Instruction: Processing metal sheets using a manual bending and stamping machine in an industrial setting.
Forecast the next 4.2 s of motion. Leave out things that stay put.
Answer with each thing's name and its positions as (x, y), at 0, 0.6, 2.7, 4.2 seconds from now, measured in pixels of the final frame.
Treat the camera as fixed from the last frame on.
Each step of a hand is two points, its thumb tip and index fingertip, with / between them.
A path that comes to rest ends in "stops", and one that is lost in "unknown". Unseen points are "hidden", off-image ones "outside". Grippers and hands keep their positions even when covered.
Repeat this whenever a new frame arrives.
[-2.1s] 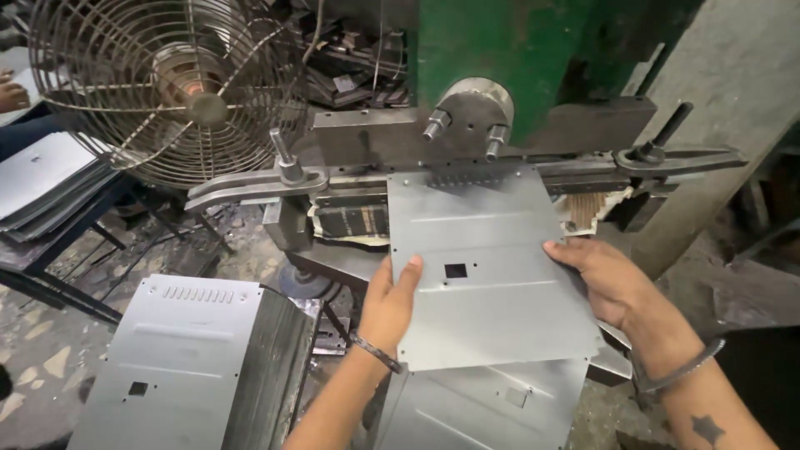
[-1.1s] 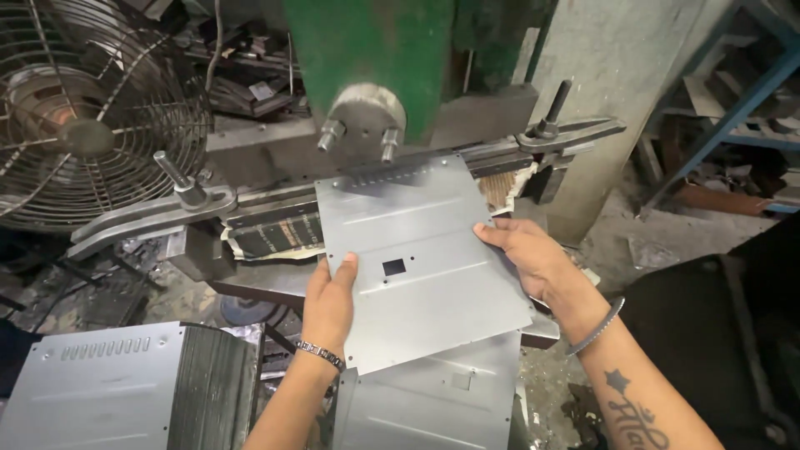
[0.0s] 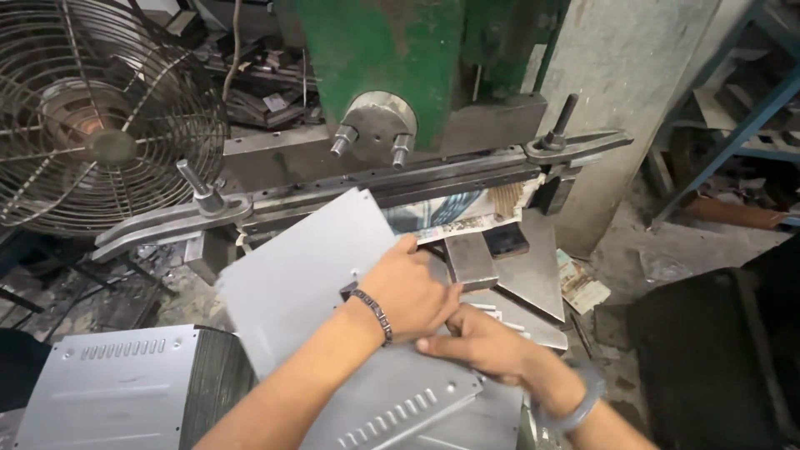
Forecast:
grey vented metal sheet: (344, 328) (423, 272) (452, 414) (452, 414)
grey vented metal sheet: (108, 397) (108, 397) (187, 394) (422, 267)
left hand: (453, 293)/(418, 306) (351, 262)/(363, 260) (175, 445)/(188, 434) (364, 269)/(371, 270)
right hand: (431, 350)/(421, 343) (491, 272)/(476, 274) (484, 314)/(462, 323) (488, 251)/(482, 251)

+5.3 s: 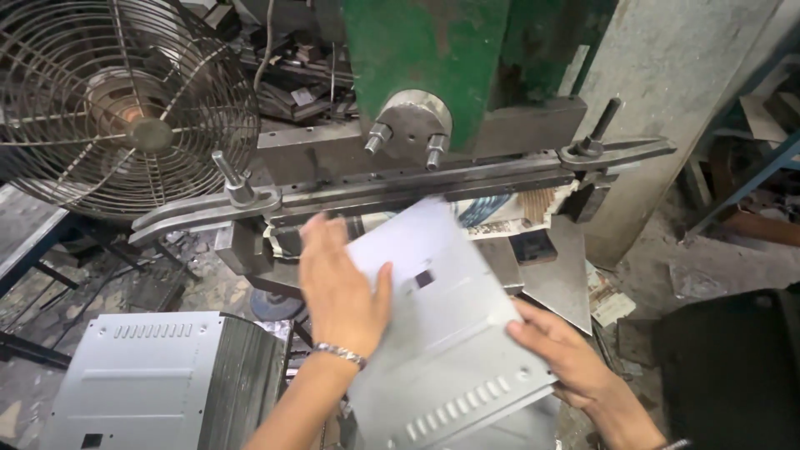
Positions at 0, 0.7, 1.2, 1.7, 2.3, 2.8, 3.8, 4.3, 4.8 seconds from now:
grey vented metal sheet: (440, 328) (456, 273) (453, 277) (456, 276) (461, 396) stops
grey vented metal sheet: (135, 390) (135, 390) (135, 390) (135, 390) (135, 390) (224, 396) (451, 274) (436, 302) (370, 342)
left hand: (385, 258)/(334, 220) (386, 230)/(390, 233) (382, 237)/(386, 237) (383, 250)/(381, 244) unknown
right hand: (511, 325)/(488, 305) (541, 285)/(520, 270) (537, 286)/(518, 273) (545, 276)/(526, 278) (619, 322)/(622, 318) (497, 343)/(474, 349) (513, 247)/(503, 253) (543, 271)/(519, 282) (442, 334)/(434, 326)

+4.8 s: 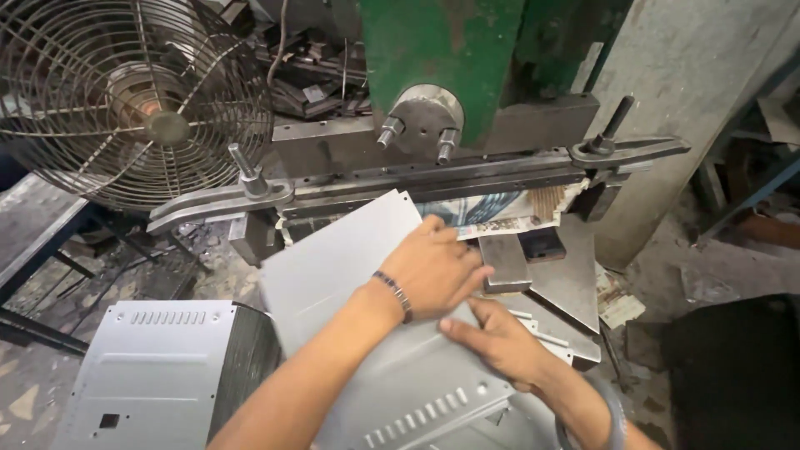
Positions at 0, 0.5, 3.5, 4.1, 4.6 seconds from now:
grey vented metal sheet: (381, 331) (464, 266) (442, 383) stops
grey vented metal sheet: (148, 380) (148, 380) (148, 380) (144, 405) hidden
left hand: (482, 275)/(453, 273) (385, 249)/(390, 268) unknown
right hand: (450, 329)/(442, 321) (526, 254)/(511, 260) (544, 346)/(524, 351) (548, 346)/(527, 351) (502, 343)/(482, 350)

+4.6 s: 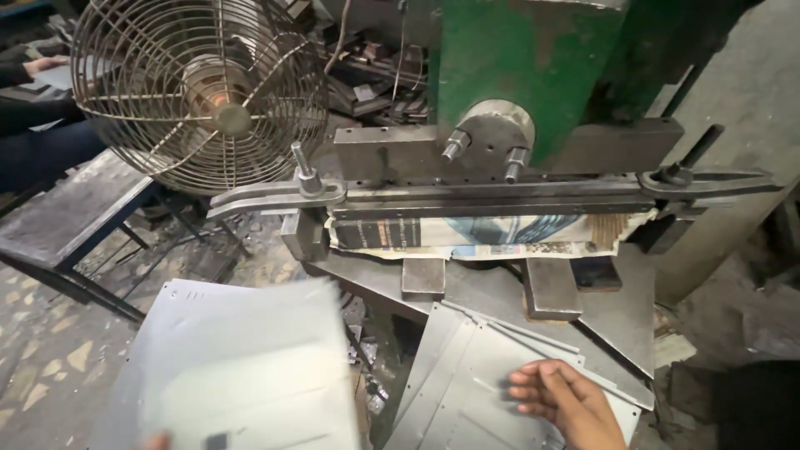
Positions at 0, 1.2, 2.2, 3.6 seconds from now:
grey vented metal sheet: hidden (521, 289) (456, 360) (528, 293)
right hand: (552, 366)/(528, 370) (590, 273)/(579, 281) (554, 356)/(516, 355) (595, 295)/(577, 286)

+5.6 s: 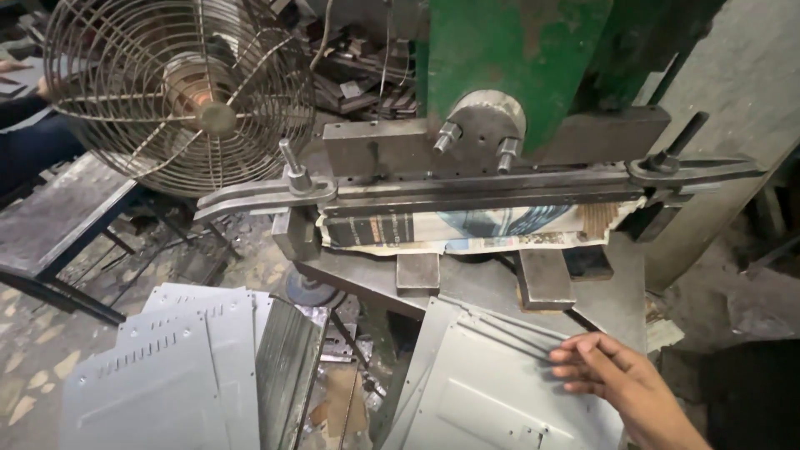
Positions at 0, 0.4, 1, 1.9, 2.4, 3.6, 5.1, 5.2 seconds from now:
grey vented metal sheet: hidden (298, 339) (522, 279) (515, 280) (435, 347) (532, 284) (547, 418) (547, 418)
grey vented metal sheet: (230, 369) (230, 369) (230, 369) (230, 369) (230, 369) (230, 369) hidden (321, 330)
right hand: (587, 346)/(567, 350) (529, 322)/(495, 333) (571, 250)/(559, 251) (574, 269)/(558, 263) (532, 341)/(504, 337) (581, 282)/(563, 288) (599, 332)/(568, 338) (565, 313)/(529, 323)

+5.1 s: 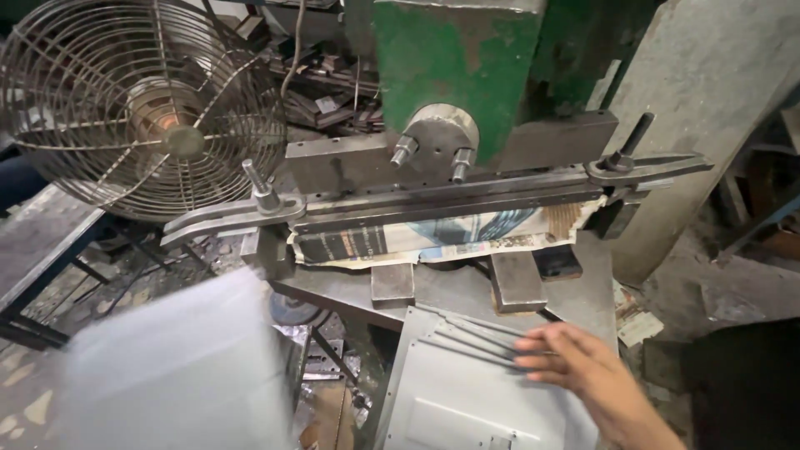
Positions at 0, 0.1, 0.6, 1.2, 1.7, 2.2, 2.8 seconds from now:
grey vented metal sheet: hidden (291, 346) (473, 285) (475, 289) (457, 296) (381, 368) (473, 287)
right hand: (559, 327)/(533, 335) (526, 311)/(494, 323) (530, 266)/(520, 274) (531, 267)/(522, 275) (541, 302)/(518, 307) (469, 366)/(454, 363) (538, 280)/(520, 283)

